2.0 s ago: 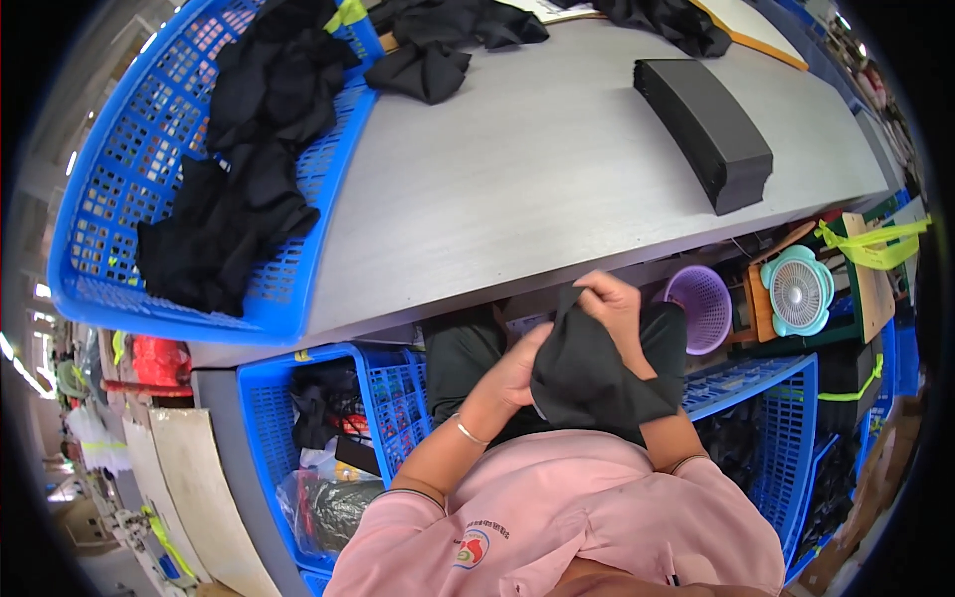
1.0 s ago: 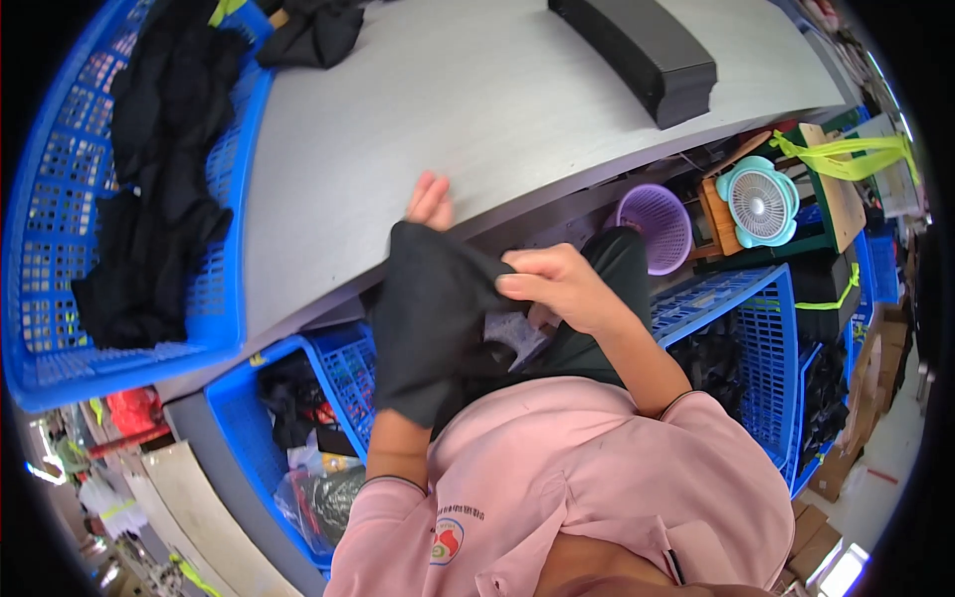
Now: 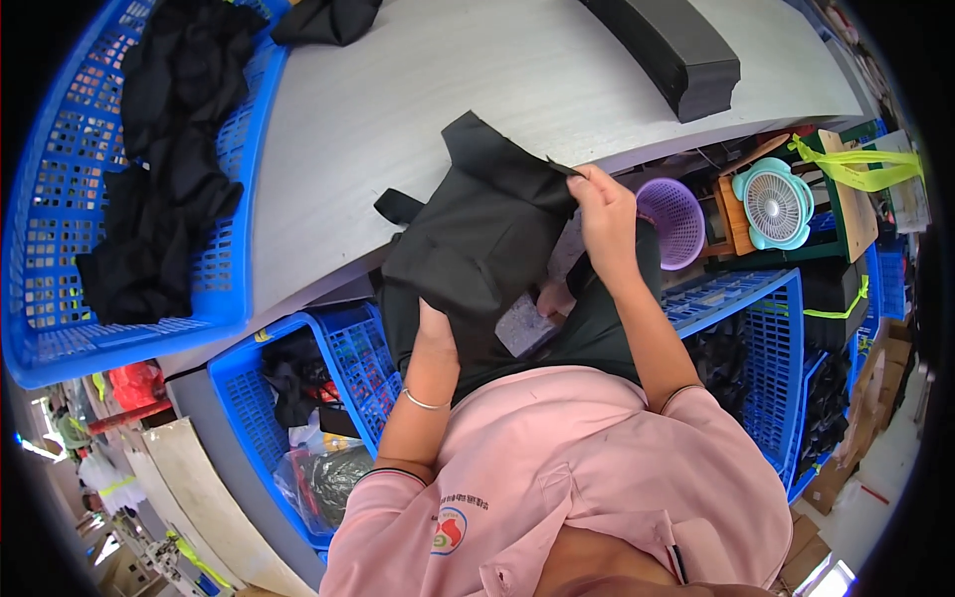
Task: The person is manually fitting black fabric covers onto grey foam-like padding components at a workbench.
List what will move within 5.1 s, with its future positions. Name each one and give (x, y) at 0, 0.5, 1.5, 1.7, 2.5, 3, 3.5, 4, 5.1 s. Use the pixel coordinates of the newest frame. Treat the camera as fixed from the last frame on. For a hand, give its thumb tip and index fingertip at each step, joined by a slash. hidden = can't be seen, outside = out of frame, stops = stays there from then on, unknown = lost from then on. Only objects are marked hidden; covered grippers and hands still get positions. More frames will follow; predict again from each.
black fabric cover with loop: (475, 231) (450, 211) (507, 99) (492, 99) (486, 95) (474, 107) (490, 109) (499, 104) (467, 80)
left hand: (428, 245)/(468, 213) (384, 242)/(419, 213) (450, 124)/(482, 110) (463, 133)/(485, 117) (449, 147)/(419, 119) (424, 155)/(423, 101) (485, 92)/(473, 98) (491, 90)/(471, 100) (567, 233)/(610, 243)
right hand: (575, 184)/(571, 177) (565, 244)/(572, 235) (546, 125)/(537, 114) (546, 125)/(536, 116) (571, 126)/(576, 107) (573, 135)/(568, 114) (527, 192)/(538, 164) (604, 144)/(624, 129) (591, 288)/(596, 281)

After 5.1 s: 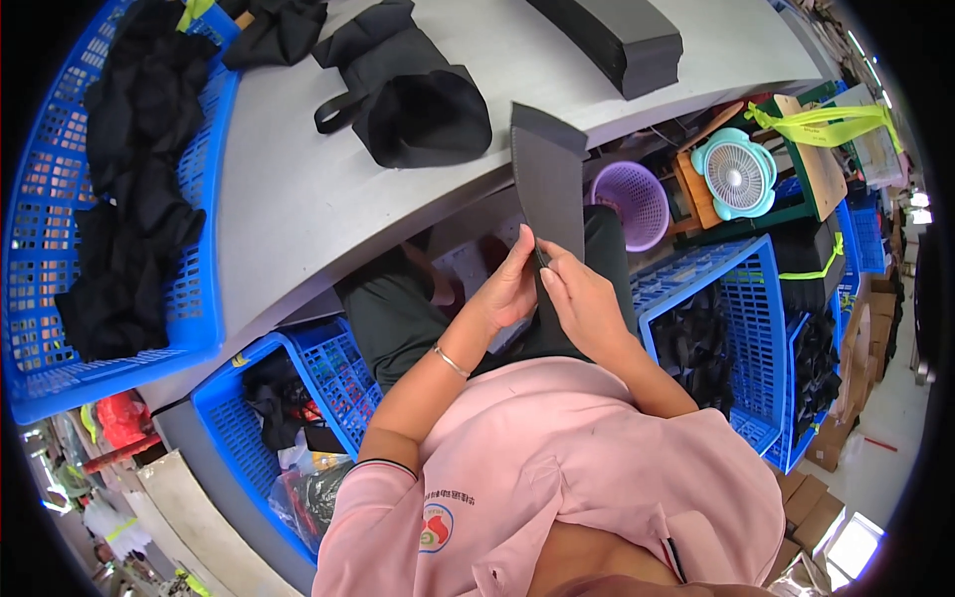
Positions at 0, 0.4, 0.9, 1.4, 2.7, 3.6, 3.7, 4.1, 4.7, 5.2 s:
black fabric cover with loop: (403, 87) (403, 87) (403, 87) (426, 57) (484, 131) (466, 130) (468, 128) (457, 118) (464, 129) (438, 176)
grey padding sheet: (549, 187) (529, 236) (518, 198) (485, 185) hidden hidden hidden hidden hidden hidden
left hand: (518, 224)/(565, 228) (536, 226)/(551, 213) (446, 183)/(429, 158) (423, 141)/(443, 101) (494, 226)/(487, 168) (426, 236)/(426, 213) (438, 236)/(443, 218) (482, 235)/(489, 233) (446, 236)/(437, 227) (410, 249)/(413, 229)
right hand: (548, 274)/(554, 267) (577, 289)/(577, 287) (556, 245)/(548, 213) (494, 183)/(489, 144) (525, 138)/(496, 136) (490, 194)/(477, 177) (489, 198)/(482, 180) (458, 208)/(448, 177) (452, 228)/(462, 210) (466, 295)/(470, 285)

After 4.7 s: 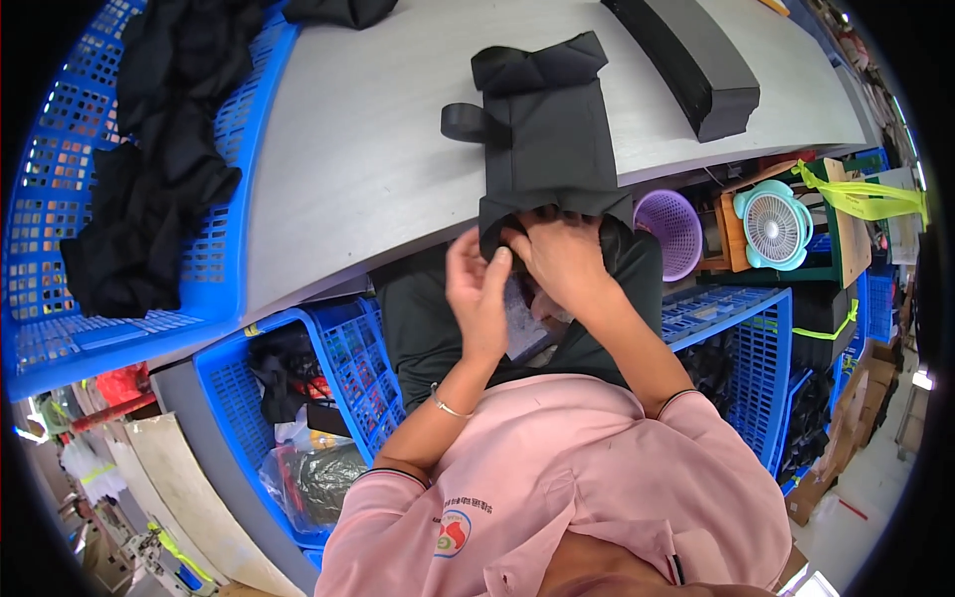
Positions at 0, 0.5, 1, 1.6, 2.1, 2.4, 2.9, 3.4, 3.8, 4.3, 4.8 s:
black fabric cover with loop: (549, 142) (513, 185) (548, 270) (663, 311) (734, 352) hidden hidden hidden hidden hidden hidden
black fabric cover with loop: hidden hidden hidden hidden (188, 154) (188, 145) (327, 149) (533, 156) (563, 166) (660, 263) (537, 239)
left hand: (505, 247)/(495, 234) (468, 255)/(471, 232) (476, 282)/(480, 275) (578, 301)/(578, 275) (417, 193)/(421, 174) (241, 152)/(228, 144) (402, 185)/(379, 159) (463, 214)/(487, 174) (515, 191)/(529, 172) (628, 362)/(640, 358) (437, 127)/(452, 126)
right hand: (508, 237)/(520, 219) (512, 308)/(517, 297) (608, 269)/(621, 300) (696, 306)/(689, 314) (783, 363)/(786, 367) (712, 308)/(723, 298) (601, 244)/(608, 212) (523, 171)/(523, 145) (504, 242)/(505, 222) (550, 98)/(538, 82) (494, 266)/(483, 246)

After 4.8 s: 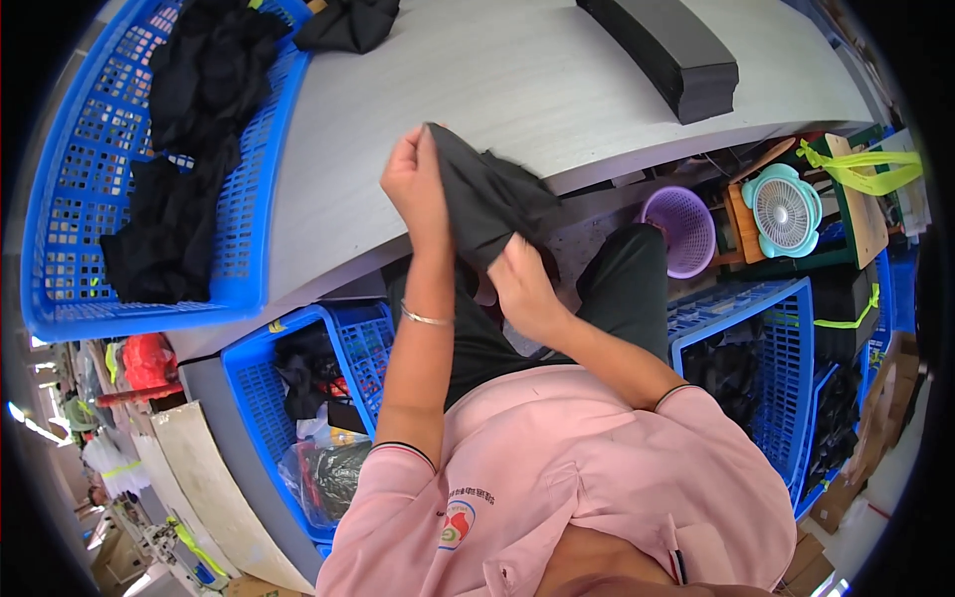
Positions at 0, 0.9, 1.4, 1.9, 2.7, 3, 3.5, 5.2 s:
black fabric cover with loop: (485, 201) (495, 284) (562, 290) (467, 284) (508, 272) (446, 241) (442, 261) (449, 143)
left hand: (427, 131)/(441, 129) (485, 191)/(482, 193) (541, 286)/(570, 271) (517, 193)/(497, 144) (531, 218)/(525, 184) (509, 238)/(485, 178) (452, 220)/(445, 195) (477, 168)/(472, 163)
right hand: (486, 251)/(477, 235) (553, 247)/(524, 237) (486, 243)/(487, 251) (508, 314)/(498, 298) (586, 156)/(566, 148) (525, 217)/(531, 158) (573, 256)/(585, 239) (510, 194)/(499, 162)

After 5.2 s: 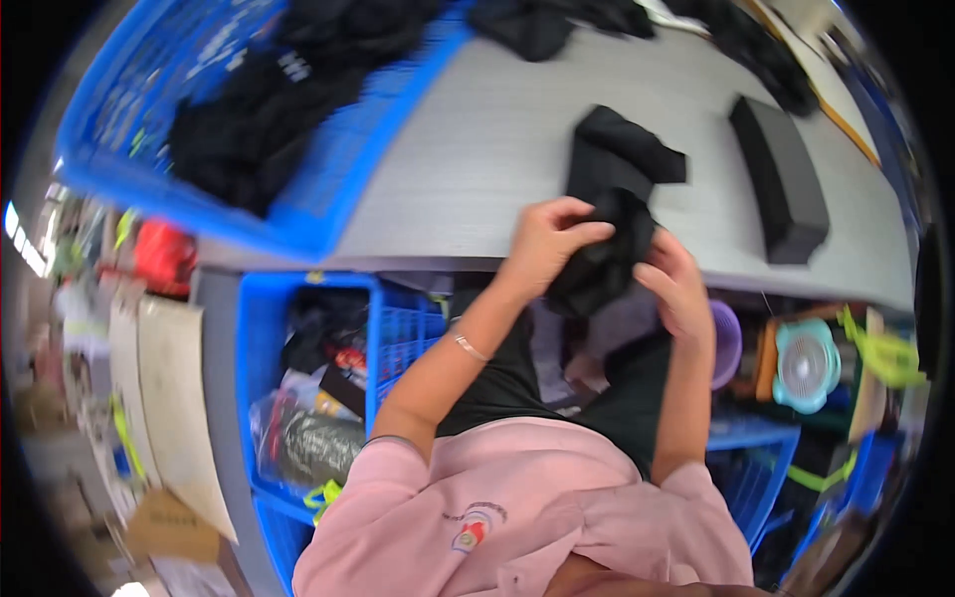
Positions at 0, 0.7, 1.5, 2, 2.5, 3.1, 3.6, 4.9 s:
black fabric cover with loop: (612, 201) (620, 172) (613, 173) (613, 173) (613, 173) (613, 173) (613, 173) (671, 222)
grey padding sheet: hidden (808, 182) (806, 172) (812, 168) (763, 251) (686, 364) (664, 318) hidden
left hand: (617, 234)/(612, 225) (587, 220)/(577, 191) (568, 225)/(545, 178) (615, 309)/(614, 265) (649, 320)/(666, 322) (684, 353)/(704, 353) (623, 327)/(625, 298) (619, 318)/(632, 255)
right hand: (638, 274)/(636, 238) (645, 234)/(656, 223) (800, 197)/(809, 200) (799, 201)/(803, 201) (735, 309)/(742, 302) (665, 425)/(674, 419) (653, 389)/(670, 360) (673, 249)/(664, 230)

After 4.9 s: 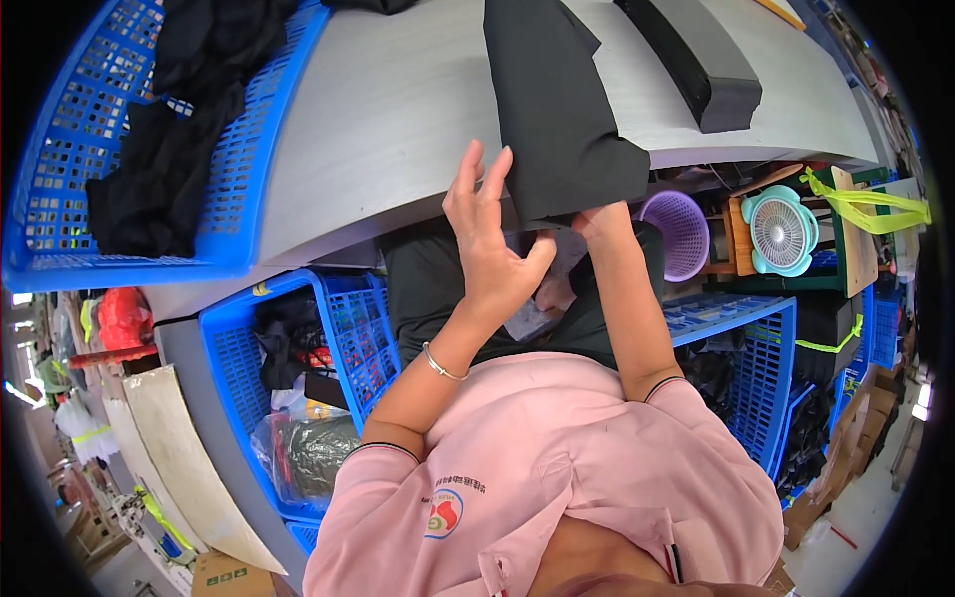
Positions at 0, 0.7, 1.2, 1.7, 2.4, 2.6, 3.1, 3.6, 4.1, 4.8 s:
black fabric cover with loop: (555, 112) (528, 126) (517, 130) (543, 105) (564, 86) (604, 69) (524, 77) (514, 89) (484, 98) (490, 141)
left hand: (531, 225)/(510, 155) (503, 227)/(517, 166) (513, 236)/(506, 175) (524, 242)/(498, 179) (507, 194)/(515, 173) (538, 181)/(554, 178) (533, 186)/(547, 191) (484, 160)/(477, 141) (581, 148)/(596, 144) (522, 143)/(538, 106)
right hand: (566, 137)/(554, 123) (555, 150)/(539, 141) (550, 158)/(524, 151) (578, 153)/(553, 145) (547, 153)/(551, 134) (545, 156)/(552, 139) (520, 140)/(511, 121) (506, 164)/(504, 148) (472, 172)/(469, 147) (494, 219)/(478, 200)

